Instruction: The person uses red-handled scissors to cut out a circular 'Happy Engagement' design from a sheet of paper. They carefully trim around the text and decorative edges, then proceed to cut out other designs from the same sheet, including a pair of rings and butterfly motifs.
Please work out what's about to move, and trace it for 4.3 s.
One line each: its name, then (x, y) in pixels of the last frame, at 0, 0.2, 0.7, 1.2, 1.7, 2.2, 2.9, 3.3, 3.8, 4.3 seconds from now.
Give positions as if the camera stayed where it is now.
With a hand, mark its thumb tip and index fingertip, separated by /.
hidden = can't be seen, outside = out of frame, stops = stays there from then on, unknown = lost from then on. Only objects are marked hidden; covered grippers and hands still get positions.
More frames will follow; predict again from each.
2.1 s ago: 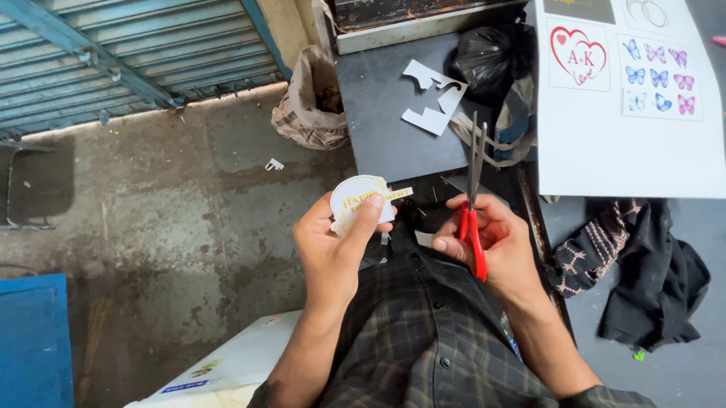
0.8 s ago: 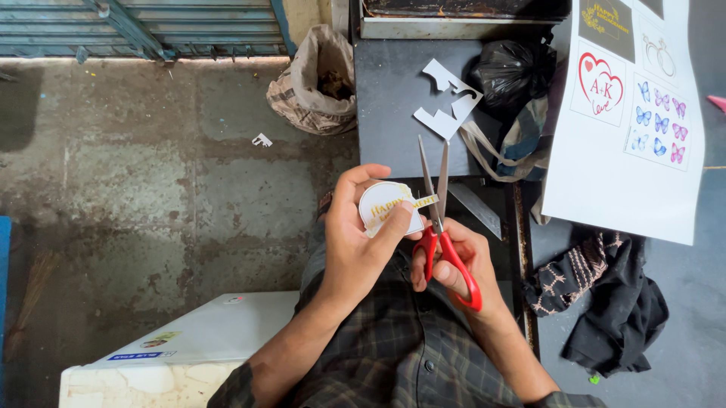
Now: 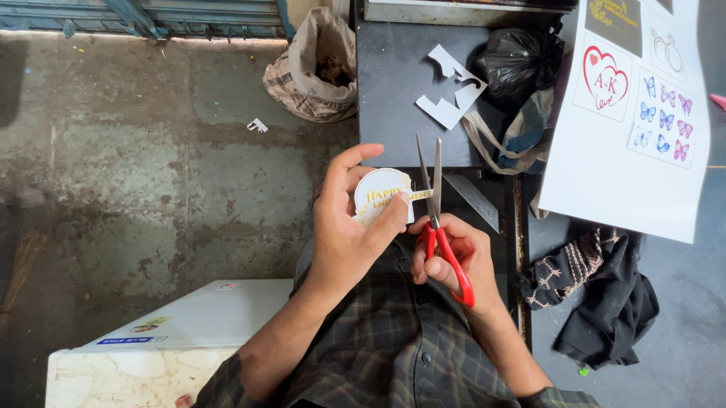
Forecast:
red-handled scissors: (436, 226) (435, 225) (437, 223) (430, 236) (419, 253) (415, 254) (413, 253) (412, 251) (422, 251) (413, 259)
round 'Happy Engagement' paper cutout: (385, 197) (384, 196) (384, 188) (383, 186) (368, 194) (366, 197) stops
left hand: (403, 199)/(377, 148) (404, 198)/(376, 148) (401, 193)/(371, 147) (397, 200)/(386, 148) (374, 188)/(383, 152) stops
right hand: (427, 265)/(414, 232) (427, 264)/(416, 231) (433, 267)/(419, 232) (437, 285)/(413, 249) (439, 303)/(410, 270) (434, 303)/(405, 270) (424, 303)/(403, 269) (427, 305)/(404, 269) (448, 299)/(407, 268) (441, 308)/(402, 276)

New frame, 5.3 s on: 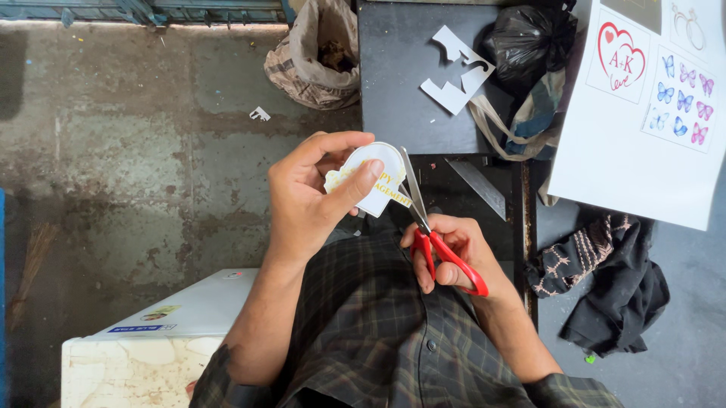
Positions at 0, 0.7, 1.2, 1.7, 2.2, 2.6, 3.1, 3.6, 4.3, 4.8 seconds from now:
red-handled scissors: (425, 227) (422, 224) (443, 208) (460, 200) (458, 201) (456, 200) (458, 199) (469, 183) (428, 216) (429, 212)
round 'Happy Engagement' paper cutout: (370, 179) (368, 177) (385, 178) (412, 195) (411, 196) (410, 195) (388, 185) (405, 202) (389, 176) (394, 174)
left hand: (375, 167)/(368, 139) (374, 165)/(366, 138) (379, 171)/(351, 153) (406, 193)/(374, 181) (406, 196)/(372, 184) (403, 192)/(374, 179) (380, 177)/(362, 155) (395, 190)/(387, 173) (368, 173)/(357, 152) (375, 175)/(364, 154)
right hand: (448, 276)/(408, 244) (437, 276)/(405, 240) (466, 258)/(416, 225) (475, 246)/(425, 216) (470, 251)/(424, 217) (458, 247)/(425, 214) (451, 236)/(427, 209) (426, 218)/(436, 181) (456, 260)/(397, 232) (446, 257)/(399, 228)

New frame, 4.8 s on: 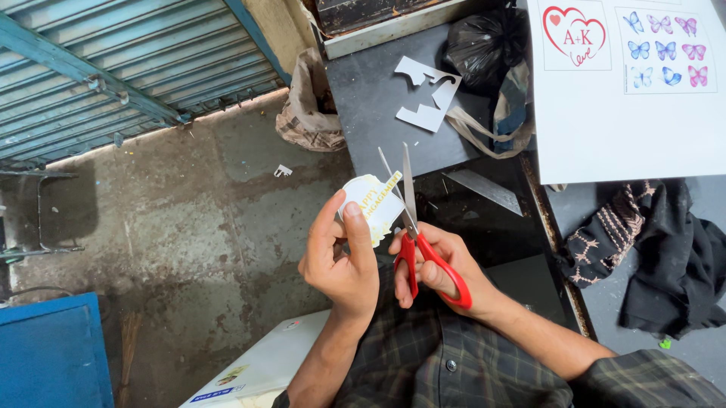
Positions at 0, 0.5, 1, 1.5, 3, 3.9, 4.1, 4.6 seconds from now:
red-handled scissors: (413, 231) (458, 191) (468, 170) (469, 173) outside outside outside outside
round 'Happy Engagement' paper cutout: (371, 205) (382, 198) (410, 204) (411, 201) (577, 139) outside outside (723, 280)
left hand: (353, 210)/(339, 194) (362, 199)/(354, 181) (377, 213)/(380, 184) (384, 221)/(379, 185) (573, 170)/(580, 143) outside outside outside
right hand: (430, 271)/(394, 251) (437, 221)/(429, 196) (432, 200)/(443, 174) (426, 210)/(440, 177) (702, 214)/outside outside outside outside

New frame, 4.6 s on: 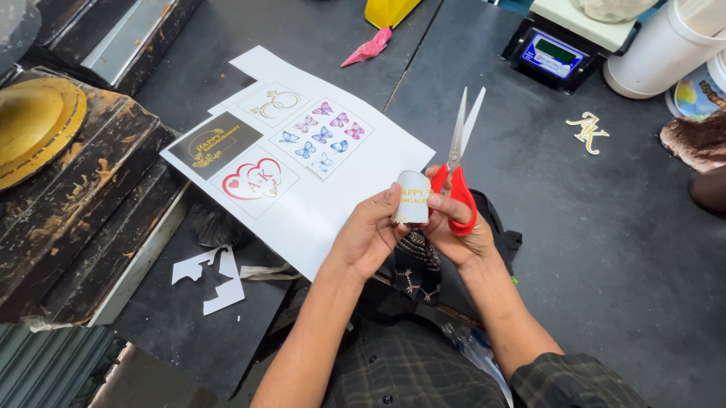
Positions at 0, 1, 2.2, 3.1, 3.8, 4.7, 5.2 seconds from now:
red-handled scissors: (453, 165) (606, 128) (434, 187) (334, 270) (323, 291) (348, 288) (296, 334)
round 'Happy Engagement' paper cutout: (412, 198) (541, 134) (515, 190) stops
white sheet with printed designs: (301, 159) (301, 159) (282, 192) (288, 258) (282, 251) (216, 231) (241, 198)
left hand: (392, 183)/(416, 191) (424, 194)/(424, 185) (242, 251)/(206, 231) (281, 365)/(271, 348) (167, 263)/(119, 255) (68, 230)/(63, 192) (219, 308)/(210, 290)
right hand: (430, 198)/(429, 172) (571, 132)/(586, 131) (415, 214)/(431, 190) (325, 303)/(337, 265) (327, 325)/(327, 280) (335, 322)/(343, 279) (294, 366)/(290, 339)

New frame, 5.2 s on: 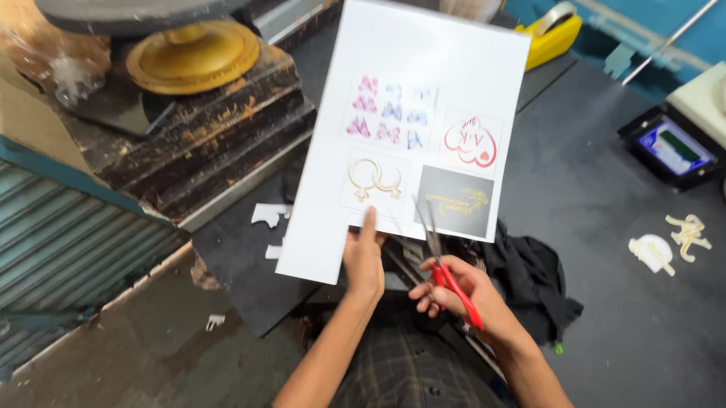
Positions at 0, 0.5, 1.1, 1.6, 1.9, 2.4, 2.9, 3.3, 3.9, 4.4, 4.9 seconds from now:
red-handled scissors: (439, 263) (443, 245) (446, 263) (460, 256) (459, 256) (469, 260) (462, 276) (439, 271) (424, 276) (423, 271) (425, 266)
white sheet with printed designs: (414, 130) (417, 148) (418, 145) (413, 166) (407, 166) (408, 152) (362, 144) (358, 164) (338, 176) (339, 181) (357, 182)
left hand: (371, 214)/(356, 198) (299, 226)/(304, 221) (378, 221)/(360, 205) (384, 250)/(368, 238) (381, 232)/(368, 221) (381, 223)/(357, 202) (337, 221)/(302, 202) (328, 243)/(301, 223) (310, 262)/(282, 241) (309, 272)/(282, 250) (321, 278)/(298, 257)
right hand: (434, 287)/(424, 266) (436, 262)/(431, 257) (447, 288)/(437, 274) (458, 274)/(450, 269) (458, 276)/(449, 269) (471, 283)/(457, 272) (470, 306)/(451, 288) (441, 302)/(427, 278) (427, 308)/(414, 284) (424, 309)/(414, 282) (427, 303)/(416, 258)

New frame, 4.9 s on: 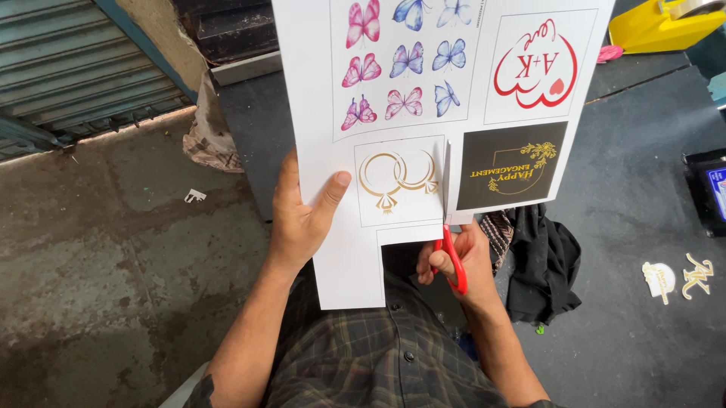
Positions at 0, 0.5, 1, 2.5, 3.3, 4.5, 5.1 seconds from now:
white sheet with printed designs: (437, 91) (435, 91) (447, 93) (421, 116) (398, 146) (414, 152) (424, 156)
left hand: (344, 177)/(327, 142) (344, 179)/(324, 142) (349, 177)/(332, 138) (305, 184)/(317, 127) (301, 193)/(314, 139) (324, 198)/(340, 137) (335, 206)/(350, 143)
right hand: (435, 256)/(434, 209) (425, 255)/(423, 242) (424, 254)/(433, 203) (479, 270)/(433, 238) (449, 269)/(432, 244) (449, 274)/(428, 236) (442, 273)/(425, 236)

